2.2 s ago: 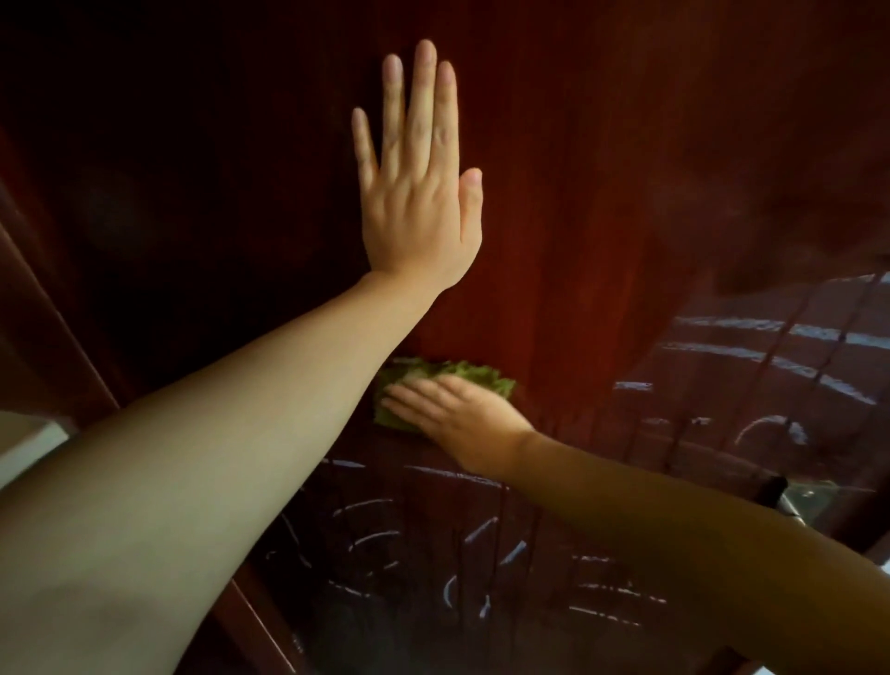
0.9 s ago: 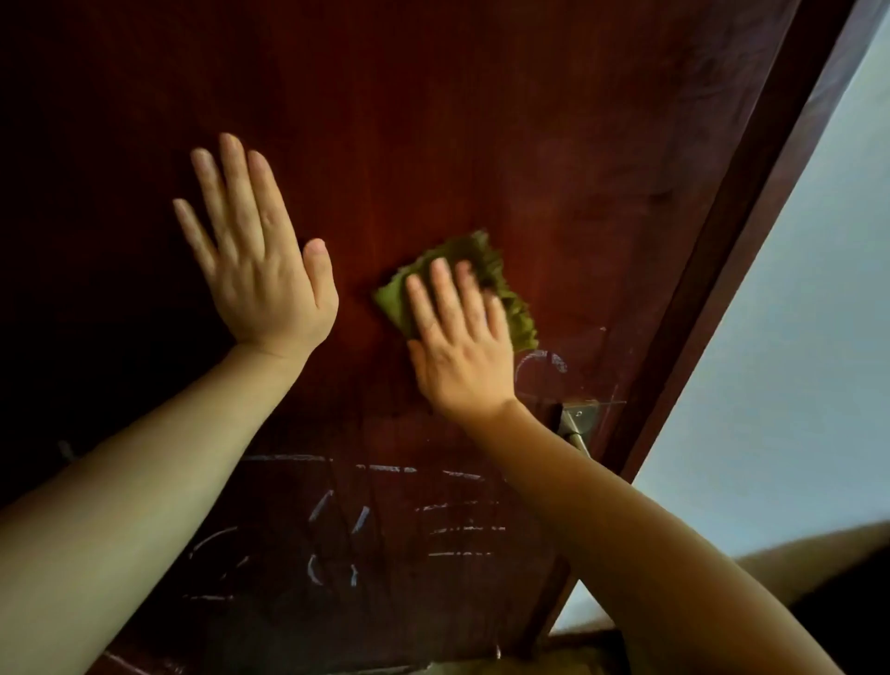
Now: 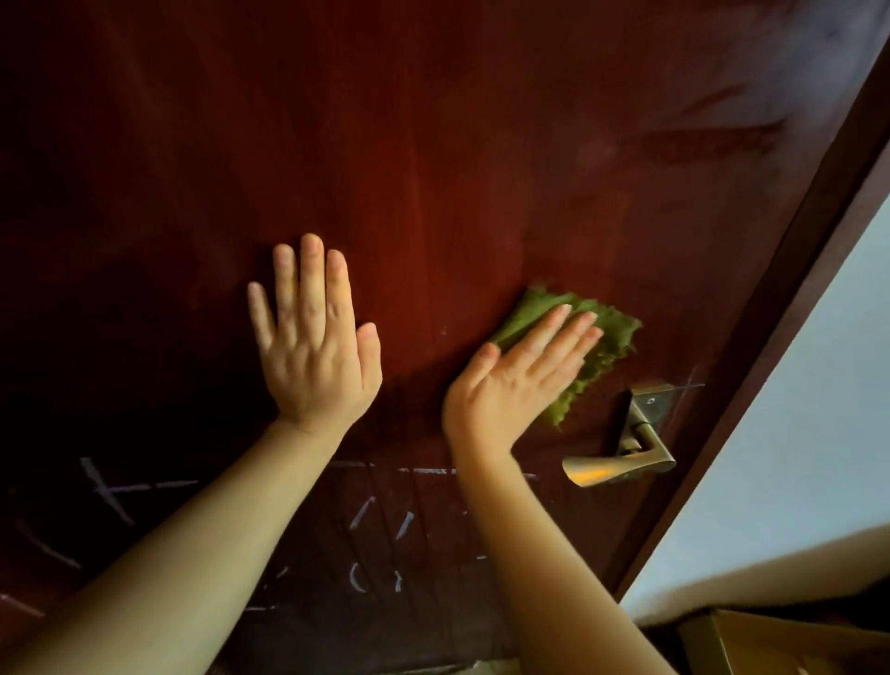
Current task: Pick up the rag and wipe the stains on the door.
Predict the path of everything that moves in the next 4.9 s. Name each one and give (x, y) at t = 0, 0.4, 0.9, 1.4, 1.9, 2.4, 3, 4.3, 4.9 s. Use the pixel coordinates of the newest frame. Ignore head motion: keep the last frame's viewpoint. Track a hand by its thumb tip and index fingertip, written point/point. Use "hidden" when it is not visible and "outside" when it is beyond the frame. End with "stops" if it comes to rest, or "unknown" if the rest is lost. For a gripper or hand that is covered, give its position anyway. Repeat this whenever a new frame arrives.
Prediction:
green rag: (566, 345) (637, 287) (602, 324) (180, 150) (223, 258) (360, 405) (365, 484) (454, 461) (492, 525)
left hand: (364, 311)/(327, 245) (361, 310)/(325, 246) (349, 308)/(307, 241) (92, 286)/(4, 187) (93, 298)/(19, 197) (288, 483)/(255, 442) (318, 501)/(286, 472) (382, 489)/(348, 466) (384, 487)/(349, 464)
right hand: (491, 343)/(563, 310) (565, 295)/(639, 244) (532, 312)/(613, 291) (130, 213)/(103, 84) (218, 301)/(186, 212) (342, 422)/(334, 375) (344, 499)/(339, 465) (425, 478)/(435, 440) (451, 521)/(493, 499)

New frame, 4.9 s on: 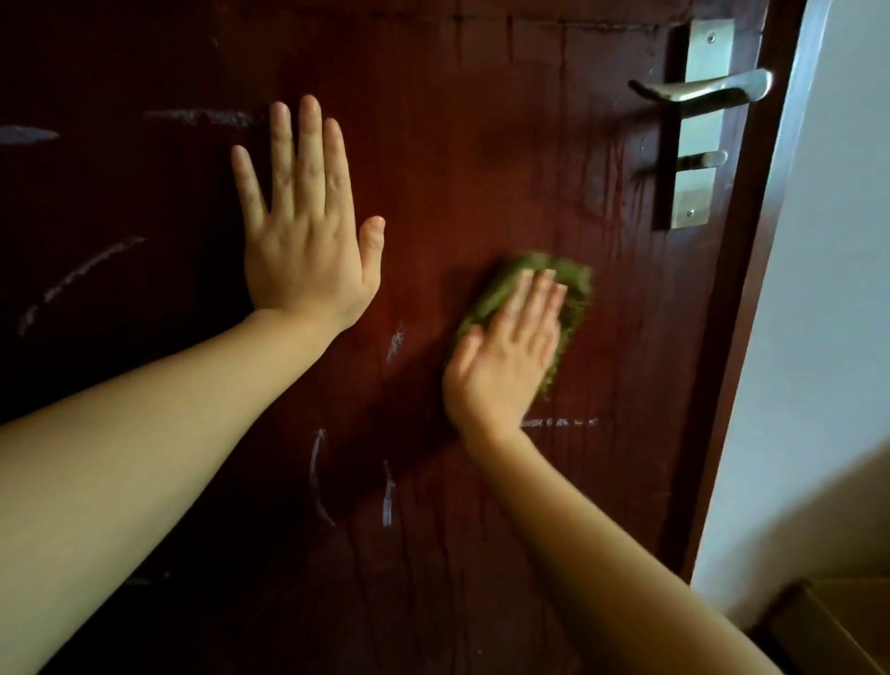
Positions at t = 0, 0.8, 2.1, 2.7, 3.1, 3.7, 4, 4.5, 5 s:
green rag: (528, 317) (429, 344) (547, 436) (449, 402) (351, 201) (273, 68) (161, 39) outside outside
left hand: (373, 209)/(323, 114) (316, 309)/(277, 223) (285, 416)/(257, 351) (283, 414)/(250, 345) (292, 294)/(258, 214) (329, 135)/(295, 36) (243, 119)/outside outside outside
right hand: (469, 330)/(525, 273) (378, 375)/(416, 308) (497, 433)/(555, 406) (395, 432)/(443, 370) (319, 246)/(324, 154) (395, 150)/(442, 58) (256, 105)/outside (184, 102)/outside (153, 122)/(178, 8)

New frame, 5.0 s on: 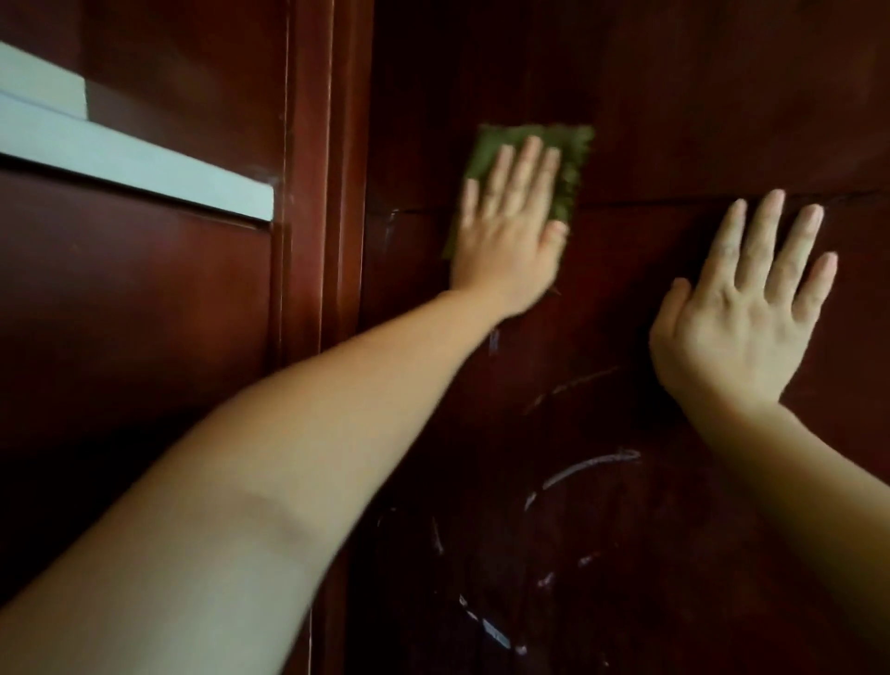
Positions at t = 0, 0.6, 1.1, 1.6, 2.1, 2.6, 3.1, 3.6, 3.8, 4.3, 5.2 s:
green rag: (521, 188) (402, 325) (711, 350) (379, 351) (608, 438) (488, 469) (624, 479) (585, 615) (447, 559) (578, 599) (399, 376)
left hand: (552, 227)/(540, 157) (436, 333)/(401, 300) (784, 437)/(783, 346) (421, 366)/(384, 344) (664, 502)/(637, 426) (530, 520)/(494, 453) (685, 538)/(640, 464) (603, 671)/(613, 606) (474, 596)/(450, 530) (615, 665)/(595, 592) (437, 398)/(404, 362)
right hand: (691, 281)/(764, 203) (683, 281)/(754, 206) (837, 310)/(839, 229) (712, 387)/(771, 311) (762, 522)/(839, 455) (749, 533)/(824, 479) (739, 534)/(814, 480) (696, 658)/(760, 625) (703, 661)/(760, 629) (707, 665)/(775, 638) (525, 458)/(549, 402)

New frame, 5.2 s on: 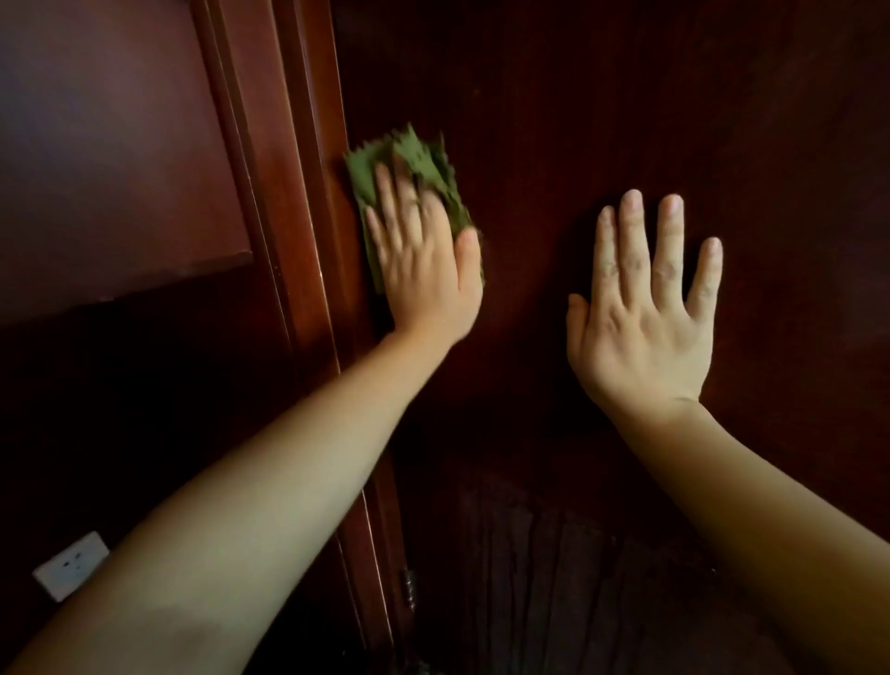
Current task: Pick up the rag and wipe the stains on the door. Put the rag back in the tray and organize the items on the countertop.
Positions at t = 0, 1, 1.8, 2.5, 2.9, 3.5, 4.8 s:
green rag: (412, 209) (761, 348) (734, 348) hidden hidden hidden hidden
left hand: (463, 231)/(414, 191) (802, 433)/(830, 342) (671, 329)/(707, 301) unknown
right hand: (583, 287)/(620, 206) outside (798, 359)/(848, 266) unknown

